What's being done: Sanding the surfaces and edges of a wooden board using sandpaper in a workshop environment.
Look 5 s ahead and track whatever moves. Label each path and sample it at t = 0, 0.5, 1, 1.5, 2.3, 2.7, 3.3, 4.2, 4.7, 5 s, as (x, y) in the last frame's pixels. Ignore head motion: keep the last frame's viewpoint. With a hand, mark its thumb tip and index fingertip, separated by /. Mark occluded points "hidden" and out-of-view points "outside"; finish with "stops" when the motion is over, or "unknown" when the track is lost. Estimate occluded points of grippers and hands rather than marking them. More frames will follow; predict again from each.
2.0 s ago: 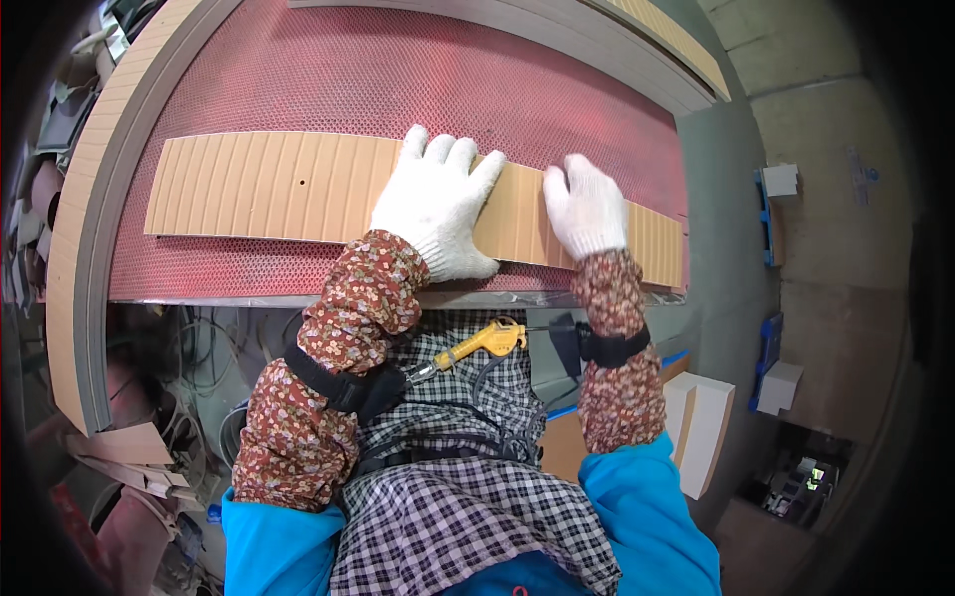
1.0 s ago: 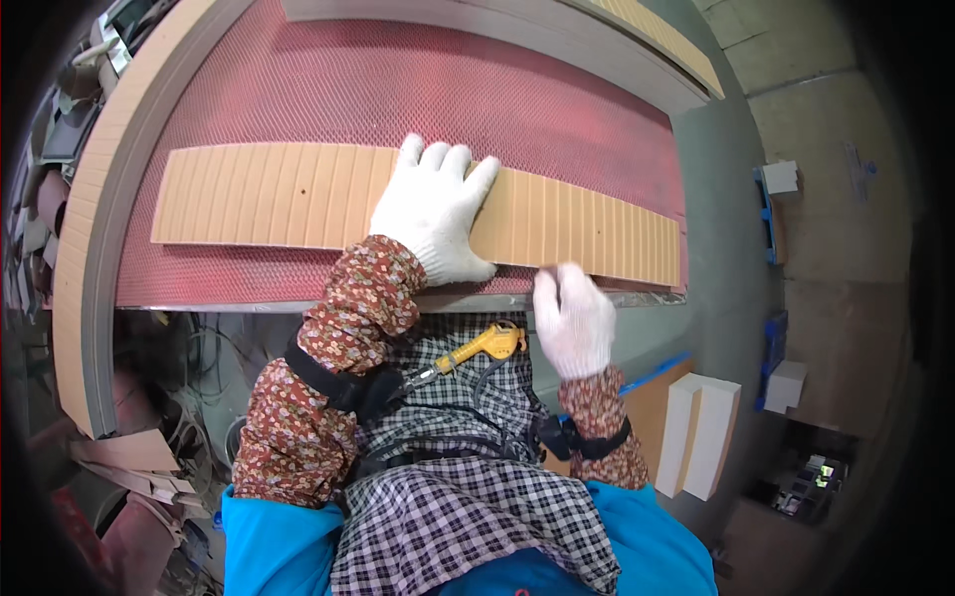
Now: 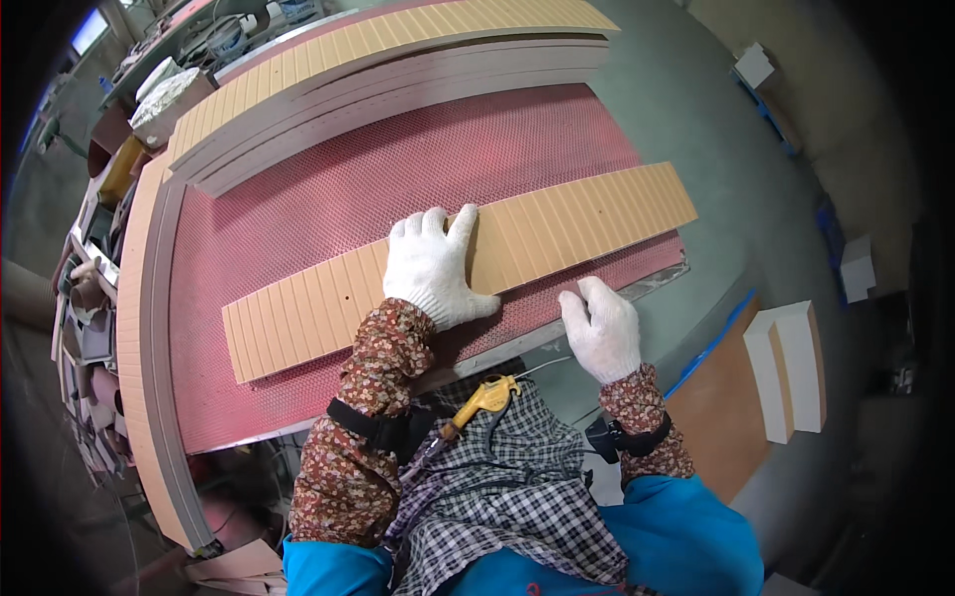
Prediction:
small piece of brown sandpaper: (576, 291) (569, 272) (533, 180) (567, 269) (565, 290) (559, 274) (522, 181) (525, 190) (557, 280) (545, 276)
right hand: (566, 295)/(580, 300) (564, 277)/(578, 280) (526, 179)/(540, 183) (562, 269)/(572, 267) (564, 290)/(573, 290) (553, 281)/(566, 282) (512, 182)/(528, 183) (516, 192)/(530, 192) (551, 286)/(561, 286) (539, 283)/(554, 287)

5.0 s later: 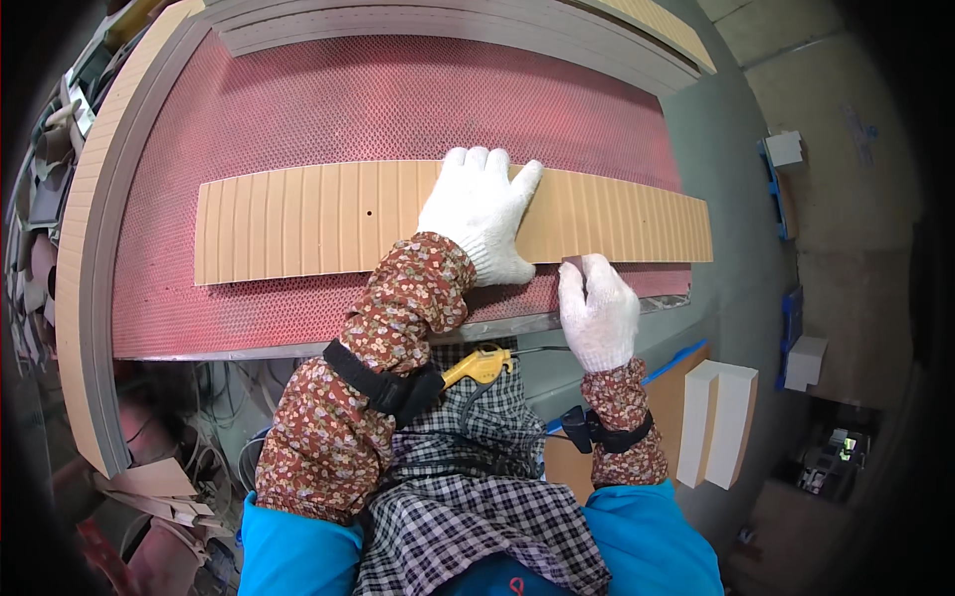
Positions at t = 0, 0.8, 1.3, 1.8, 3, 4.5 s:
small piece of brown sandpaper: (575, 262) (570, 230) (565, 161) (567, 272) (559, 241) (547, 261)
left hand: (521, 257)/(528, 164) (519, 257)/(527, 164) (522, 259)/(528, 160) (523, 255)/(522, 159) (530, 254)/(514, 158) (481, 258)/(459, 150)
right hand: (567, 268)/(579, 276) (564, 235)/(572, 237) (557, 165)/(568, 168) (563, 278)/(569, 278) (552, 245)/(560, 244) (540, 266)/(550, 270)

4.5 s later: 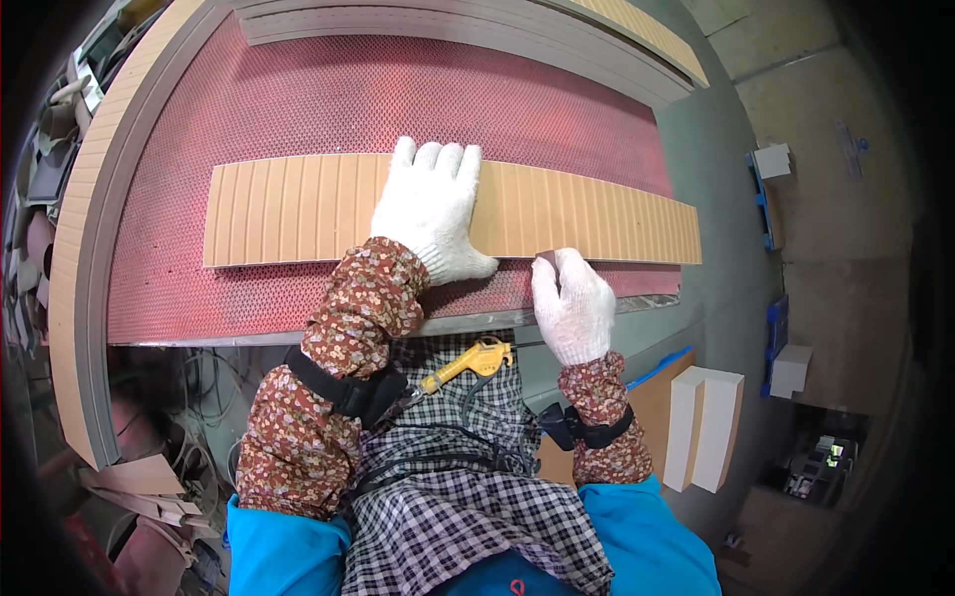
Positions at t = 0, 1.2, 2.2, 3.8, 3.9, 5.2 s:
small piece of brown sandpaper: (548, 258) (532, 154) (536, 257) (534, 242) (535, 249) (518, 241)
right hand: (541, 262)/(550, 267) (527, 152)/(537, 160) (528, 263)/(541, 267) (530, 235)/(539, 237) (529, 247)/(538, 249) (513, 241)/(523, 244)

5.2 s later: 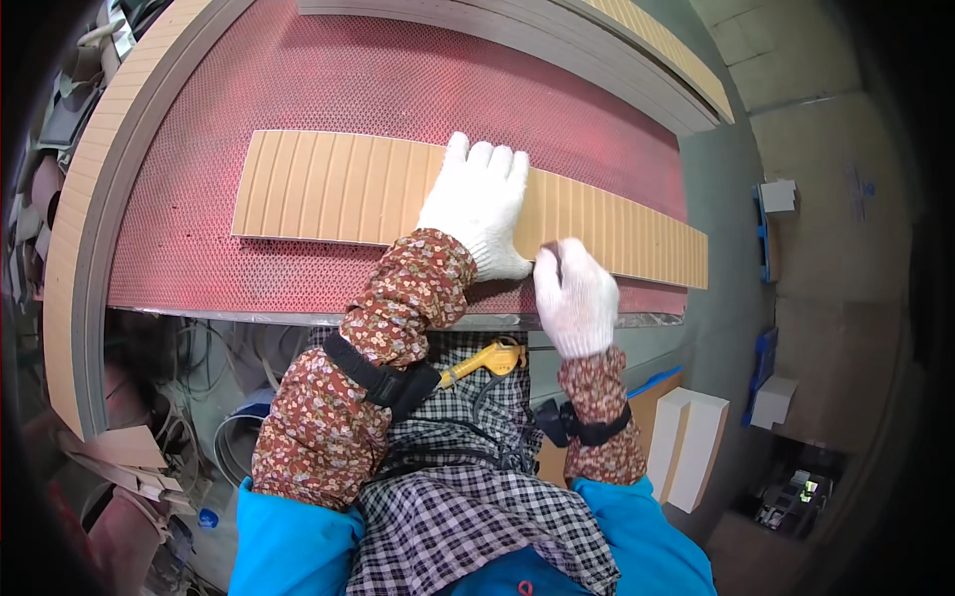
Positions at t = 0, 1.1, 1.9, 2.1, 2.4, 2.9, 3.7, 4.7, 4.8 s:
small piece of brown sandpaper: (551, 247) (551, 267) (549, 166) (550, 158) (540, 253) (545, 170) (529, 254) (537, 203) (539, 155)
left hand: (530, 252)/(516, 158) (502, 246)/(500, 151) (488, 247)/(483, 149) stops
right hand: (547, 247)/(554, 251) (541, 270)/(548, 272) (542, 167)/(552, 176) (540, 160)/(551, 167) (534, 249)/(542, 252) (537, 171)/(548, 178) (522, 257)/(531, 260) (528, 207)/(535, 212) (529, 151)/(542, 159)

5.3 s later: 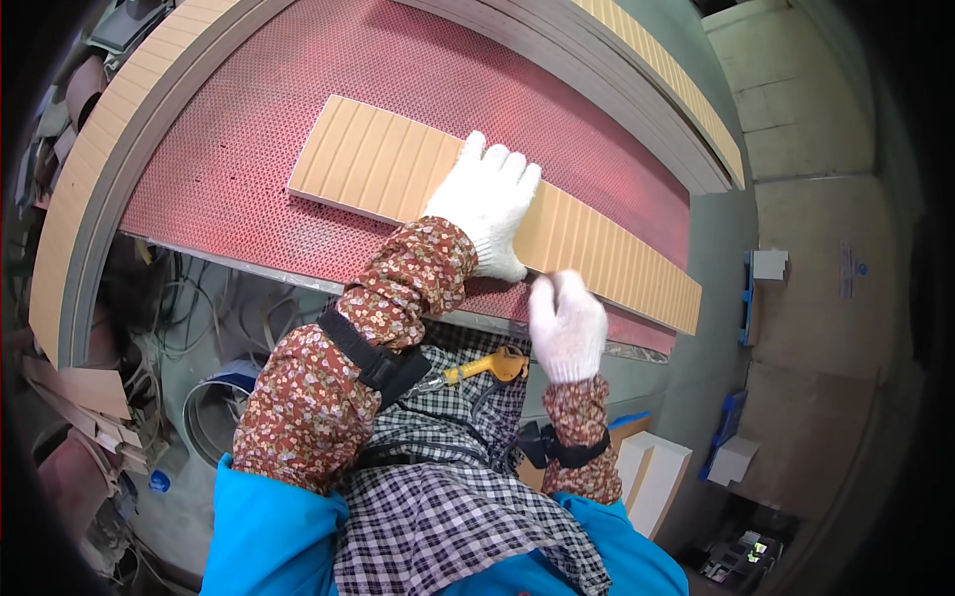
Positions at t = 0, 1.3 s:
small piece of brown sandpaper: (548, 279) (550, 231)
right hand: (538, 279)/(544, 282) (540, 230)/(547, 234)

